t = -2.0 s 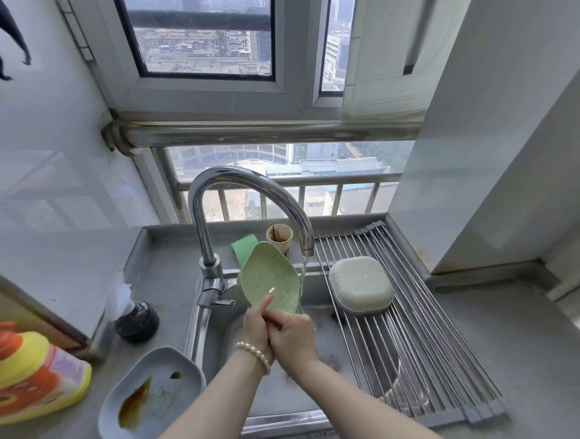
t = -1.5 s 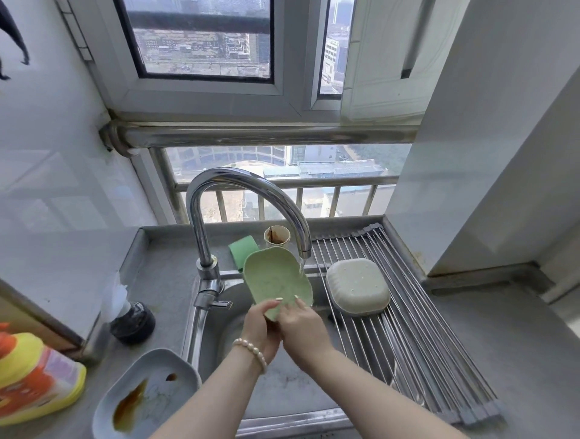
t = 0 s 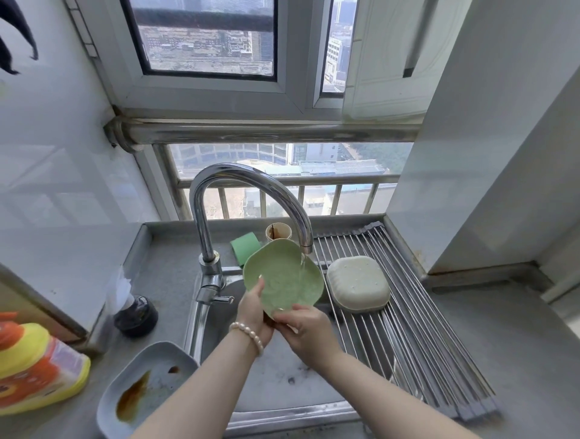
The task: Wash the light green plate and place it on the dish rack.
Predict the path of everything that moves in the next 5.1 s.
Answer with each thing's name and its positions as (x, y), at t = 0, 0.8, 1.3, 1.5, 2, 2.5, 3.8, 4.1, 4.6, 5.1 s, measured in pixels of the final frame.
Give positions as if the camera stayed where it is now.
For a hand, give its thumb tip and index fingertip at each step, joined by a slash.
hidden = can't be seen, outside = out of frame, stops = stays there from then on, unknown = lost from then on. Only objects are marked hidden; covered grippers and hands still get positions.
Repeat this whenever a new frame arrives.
light green plate: (283, 278) (299, 292) (300, 289) (296, 289) (296, 292) (294, 288) (304, 295) (299, 293) (307, 291) (306, 292)
left hand: (265, 276)/(286, 282) (270, 290)/(282, 286) (262, 286)/(285, 286) (258, 280)/(292, 289) (255, 284)/(289, 292) (250, 284)/(286, 293) (268, 287)/(296, 296) (261, 285)/(290, 296) (325, 265)/(294, 255) (292, 246)/(286, 269)
right hand: (276, 319)/(272, 319) (290, 305)/(310, 288) (266, 314)/(259, 293) (278, 313)/(277, 322) (267, 320)/(271, 302) (266, 313)/(273, 309) (264, 313)/(277, 290) (284, 331)/(287, 318) (316, 272)/(317, 283) (327, 246)/(320, 259)

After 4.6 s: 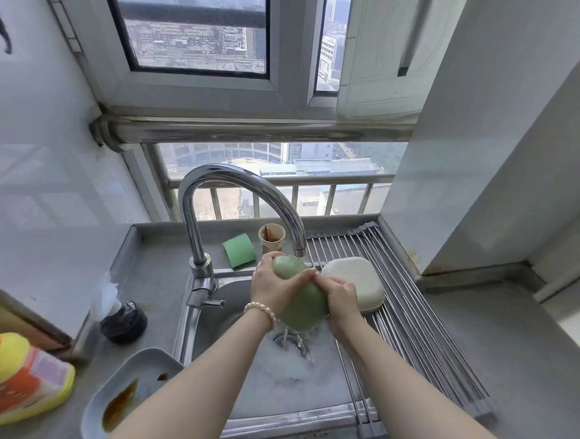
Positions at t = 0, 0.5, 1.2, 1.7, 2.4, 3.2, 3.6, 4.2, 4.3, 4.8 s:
light green plate: (300, 295) (299, 295) (287, 303) (299, 323) (271, 285) (278, 308) (300, 301) (289, 281) (287, 281) (288, 303)
left hand: (318, 269)/(287, 257) (285, 248)/(279, 272) (249, 265)/(251, 281) (320, 307)/(313, 270) (243, 278)/(249, 296) (272, 291)/(294, 310) (285, 306)/(288, 279) (265, 275)/(266, 261) (266, 276)/(263, 259) (269, 292)/(270, 298)
right hand: (310, 275)/(311, 287) (321, 249)/(314, 261) (301, 261)/(308, 270) (318, 273)/(314, 282) (264, 297)/(273, 280) (294, 276)/(311, 301) (283, 310)/(309, 280) (264, 314)/(273, 285) (269, 302)/(285, 276) (297, 371)/(299, 349)

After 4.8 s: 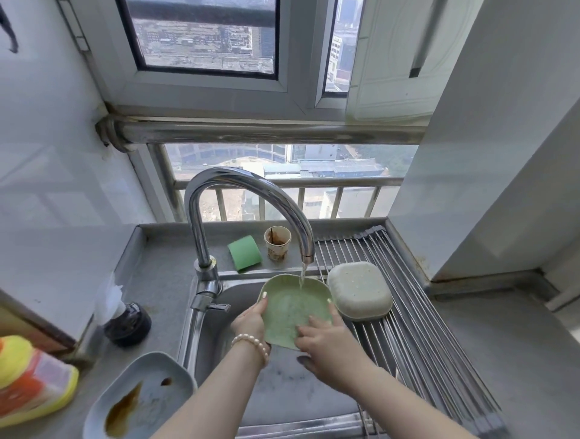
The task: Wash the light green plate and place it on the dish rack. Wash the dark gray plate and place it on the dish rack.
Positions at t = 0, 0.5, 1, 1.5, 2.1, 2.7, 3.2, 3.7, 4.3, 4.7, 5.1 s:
light green plate: (295, 310) (299, 318) (356, 297) (361, 284) (360, 290) stops
dark gray plate: (138, 396) (138, 396) (138, 396) (138, 396) (138, 396) (122, 418) (212, 366) (250, 353) (258, 338) (257, 335) (271, 338)
left hand: (274, 297)/(276, 303) (245, 308)/(244, 332) (242, 311)/(237, 311) (241, 345)/(244, 339) (194, 343)/(215, 332) (143, 357)/(158, 337) (205, 317)/(216, 320) (224, 308)/(233, 315) (228, 305)/(239, 313) (232, 303)/(243, 310) (243, 305)/(251, 310)
right hand: (302, 380)/(304, 357) (313, 333)/(322, 323) (370, 297)/(365, 301) (372, 285)/(382, 293) (275, 325)/(282, 323) (199, 372)/(193, 389) (226, 358)/(235, 347) (235, 408)/(249, 360) (229, 395)/(247, 369) (254, 359)/(287, 354) (260, 351)/(285, 330)

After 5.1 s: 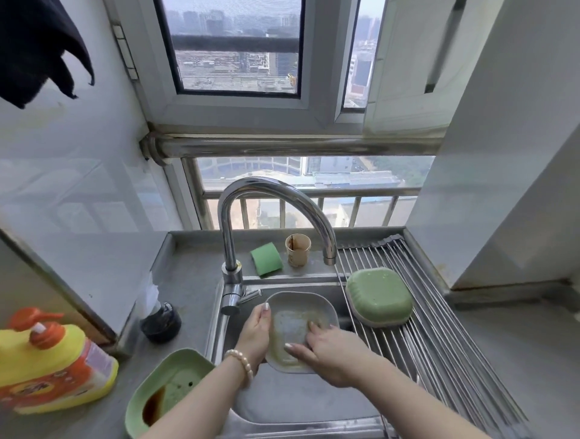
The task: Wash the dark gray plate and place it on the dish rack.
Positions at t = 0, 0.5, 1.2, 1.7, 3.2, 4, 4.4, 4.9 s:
dark gray plate: (299, 329) (323, 323) (301, 316) (293, 327) (281, 322) (317, 335) (304, 348) (296, 339)
left hand: (268, 305)/(276, 309) (285, 301)/(298, 301) (273, 285)/(280, 292) (270, 318)/(276, 316) (258, 313)/(255, 299) (279, 314)/(297, 314) (263, 316)/(283, 322) (258, 314)/(275, 316)
right hand: (286, 345)/(307, 330) (288, 327)/(306, 298) (323, 351)/(331, 356) (312, 364)/(316, 359) (286, 353)/(282, 356) (277, 336)/(288, 305) (300, 360)/(322, 347) (302, 375)/(312, 363)

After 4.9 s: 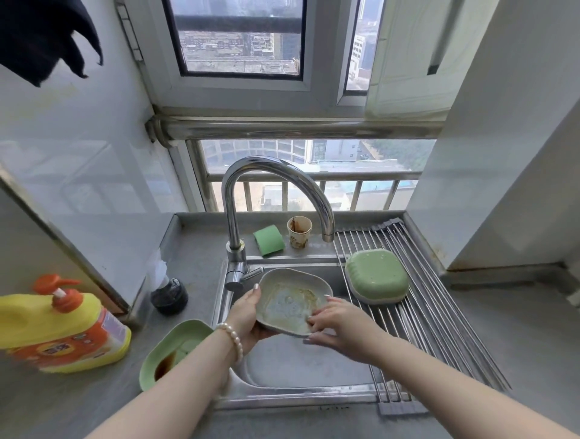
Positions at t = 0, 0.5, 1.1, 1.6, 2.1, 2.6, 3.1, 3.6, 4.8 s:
dark gray plate: (294, 301) (309, 297) (276, 295) (289, 301) (299, 313) (320, 307) (289, 296) (300, 306) (305, 302)
left hand: (261, 288)/(276, 290) (295, 278)/(298, 292) (245, 282)/(271, 286) (254, 269)/(271, 283) (278, 252)/(276, 281) (298, 263)/(298, 294) (257, 284)/(276, 297) (285, 320)/(297, 320) (285, 318)/(285, 314)
right hand: (301, 342)/(310, 333) (329, 256)/(320, 266) (285, 289)/(283, 274) (299, 275)/(313, 257) (304, 265)/(316, 284) (329, 268)/(328, 277) (302, 290)/(304, 271) (321, 279)/(318, 287) (258, 286)/(260, 277)

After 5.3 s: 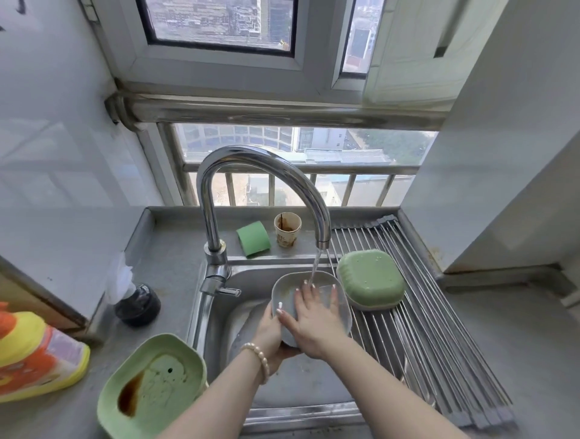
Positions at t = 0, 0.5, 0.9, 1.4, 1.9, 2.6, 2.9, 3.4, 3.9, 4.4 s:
dark gray plate: (311, 308) (304, 304) (300, 302) (305, 305) (297, 301) (282, 307) (280, 311) (292, 321) (309, 286) (296, 289)
left hand: (287, 304)/(297, 298) (273, 296)/(287, 295) (270, 296)/(294, 299) (277, 302)/(298, 303) (262, 286)/(279, 290) (254, 311)/(252, 300) (265, 322)/(255, 310) (262, 323)/(270, 314) (321, 274)/(279, 259) (244, 275)/(253, 288)
right hand: (279, 312)/(296, 286) (274, 340)/(277, 313) (281, 336)/(281, 315) (289, 312)/(304, 288) (277, 354)/(275, 329) (293, 349)/(296, 354) (322, 364)/(313, 356) (310, 346)/(318, 339) (322, 279)/(319, 279) (269, 293)/(268, 267)

